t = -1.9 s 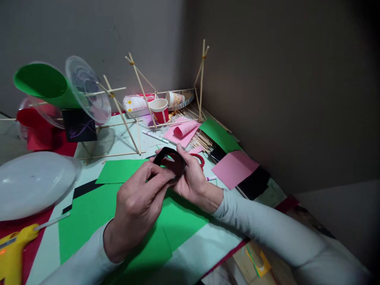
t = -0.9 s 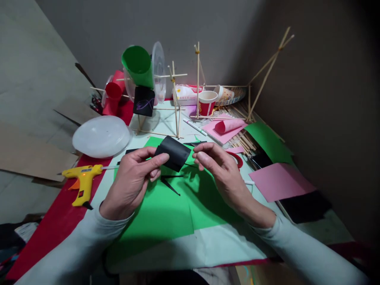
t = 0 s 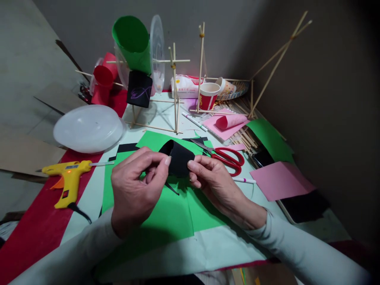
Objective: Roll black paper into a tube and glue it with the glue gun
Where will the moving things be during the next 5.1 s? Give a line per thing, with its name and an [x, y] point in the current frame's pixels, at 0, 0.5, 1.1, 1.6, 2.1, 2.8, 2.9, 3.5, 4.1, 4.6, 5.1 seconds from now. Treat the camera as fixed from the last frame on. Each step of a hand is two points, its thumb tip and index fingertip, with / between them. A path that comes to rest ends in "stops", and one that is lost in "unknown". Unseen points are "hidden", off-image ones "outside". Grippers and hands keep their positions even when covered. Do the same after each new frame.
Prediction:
black paper tube: [177, 159] [178, 158] [180, 156] [185, 149] [183, 151] [176, 175] [176, 177] [177, 187] [174, 187] [176, 186] [179, 189]
left hand: [167, 158]/[171, 168] [168, 159]/[176, 161] [160, 153]/[174, 146] [147, 137]/[156, 136] [158, 145]/[167, 142] [166, 159]/[183, 157] [166, 163]/[184, 167] [159, 174]/[178, 173] [147, 197]/[169, 182] [147, 193]/[178, 186] [157, 193]/[182, 177]
right hand: [187, 161]/[194, 171] [187, 162]/[193, 173] [192, 159]/[198, 164] [199, 158]/[208, 160] [198, 158]/[205, 161] [188, 171]/[196, 176] [187, 175]/[196, 180] [192, 161]/[193, 178] [187, 189]/[193, 178] [188, 179]/[193, 184] [194, 177]/[189, 180]

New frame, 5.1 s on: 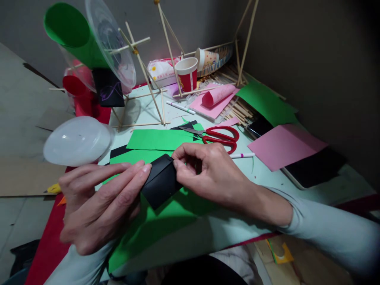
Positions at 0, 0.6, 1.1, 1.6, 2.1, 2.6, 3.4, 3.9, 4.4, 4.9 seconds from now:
black paper tube: [160, 181] [160, 178] [161, 177] [159, 177] [160, 156] [155, 157] [154, 165] [155, 163] [160, 164] [161, 161]
left hand: [142, 190]/[151, 169] [135, 185]/[151, 169] [140, 186]/[154, 171] [137, 173]/[153, 162] [139, 160]/[145, 166] [143, 160]/[145, 165] [142, 158]/[145, 160] [141, 156]/[141, 163] [166, 171]/[166, 171] [172, 175]/[171, 175]
right hand: [177, 165]/[173, 170] [169, 160]/[174, 169] [162, 166]/[172, 172] [164, 161]/[176, 170] [169, 149]/[174, 158] [162, 156]/[169, 161] [159, 164]/[171, 173] [157, 165]/[168, 174] [177, 165]/[188, 178] [183, 170]/[166, 145]

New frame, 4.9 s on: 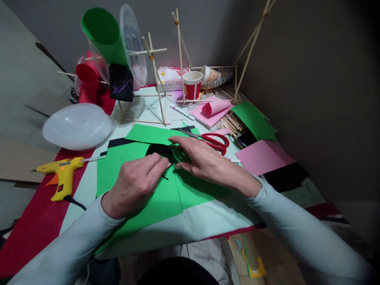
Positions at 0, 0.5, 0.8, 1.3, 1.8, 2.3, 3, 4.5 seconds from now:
black paper tube: [160, 154] [172, 166] [175, 168] [174, 170] [172, 171] [180, 166] [183, 166] [166, 137]
left hand: [169, 167]/[167, 168] [170, 180]/[171, 184] [169, 177]/[173, 176] [166, 174]/[174, 176] [165, 173]/[174, 178] [170, 171]/[174, 174] [166, 168]/[173, 171] [157, 149]/[151, 142]
right hand: [178, 166]/[167, 141] [165, 191]/[150, 152] [164, 183]/[154, 158] [163, 181]/[152, 159] [218, 203]/[213, 185] [233, 208]/[225, 198] [231, 207]/[225, 199] [182, 135]/[186, 135]

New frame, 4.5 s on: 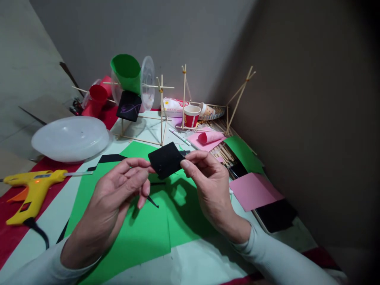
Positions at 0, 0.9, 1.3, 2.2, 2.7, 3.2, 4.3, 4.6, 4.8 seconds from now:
black paper tube: [166, 161] [158, 166] [160, 167] [160, 170] [159, 169] [159, 169] [165, 172] [166, 171] [162, 167]
left hand: [156, 172]/[149, 164] [146, 178]/[142, 171] [146, 179]/[143, 177] [150, 182]/[151, 182] [152, 177]/[145, 182] [154, 176]/[148, 175] [160, 176]/[151, 178] [154, 175]/[150, 175] [149, 176]/[146, 176]
right hand: [181, 161]/[185, 162] [170, 174]/[173, 174] [170, 174]/[175, 177] [174, 168]/[179, 174] [171, 172]/[177, 182] [168, 173]/[176, 185] [168, 181]/[167, 181] [178, 175]/[172, 176] [206, 147]/[192, 152]

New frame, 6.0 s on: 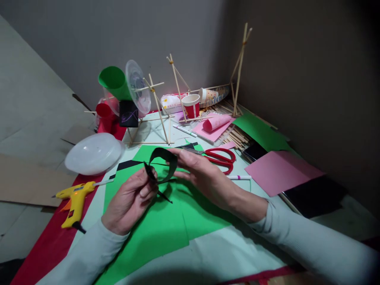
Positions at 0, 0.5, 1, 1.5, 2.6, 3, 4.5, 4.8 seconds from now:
black paper tube: [161, 165] [157, 169] [161, 167] [159, 165] [159, 170] [163, 172] [162, 174] [163, 178]
left hand: [160, 175]/[151, 176] [147, 173]/[147, 177] [144, 170]/[149, 167] [130, 170]/[130, 155] [146, 170]/[149, 180] [150, 172]/[151, 170] [153, 173]/[151, 176] [157, 182]/[151, 181]
right hand: [179, 151]/[165, 154] [165, 172]/[172, 171] [168, 172]/[177, 172] [169, 166]/[181, 170] [168, 168]/[180, 176] [170, 170]/[179, 177] [168, 179]/[174, 186] [170, 181]/[172, 187]

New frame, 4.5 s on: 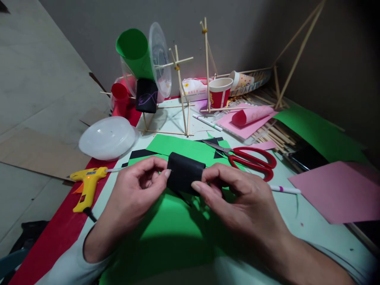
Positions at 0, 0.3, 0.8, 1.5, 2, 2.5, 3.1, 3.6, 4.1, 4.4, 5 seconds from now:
black paper tube: [185, 173] [185, 177] [188, 179] [189, 170] [188, 169] [190, 164] [189, 164] [190, 164] [187, 167] [186, 167] [189, 168]
left hand: [173, 170]/[170, 173] [176, 181]/[169, 178] [176, 177]/[176, 181] [177, 171]/[175, 164] [173, 170]/[175, 170] [174, 171]/[176, 166] [176, 171]/[165, 149] [175, 169]/[170, 164] [170, 169]/[166, 166] [168, 168]/[160, 166] [171, 166]/[167, 160]
right hand: [194, 181]/[202, 192] [194, 183]/[197, 191] [192, 187]/[196, 196] [195, 182]/[199, 189] [192, 175]/[206, 175] [194, 173]/[207, 174] [194, 173]/[206, 174] [198, 167]/[207, 174] [194, 168]/[205, 178] [192, 172]/[204, 180] [194, 174]/[207, 180]

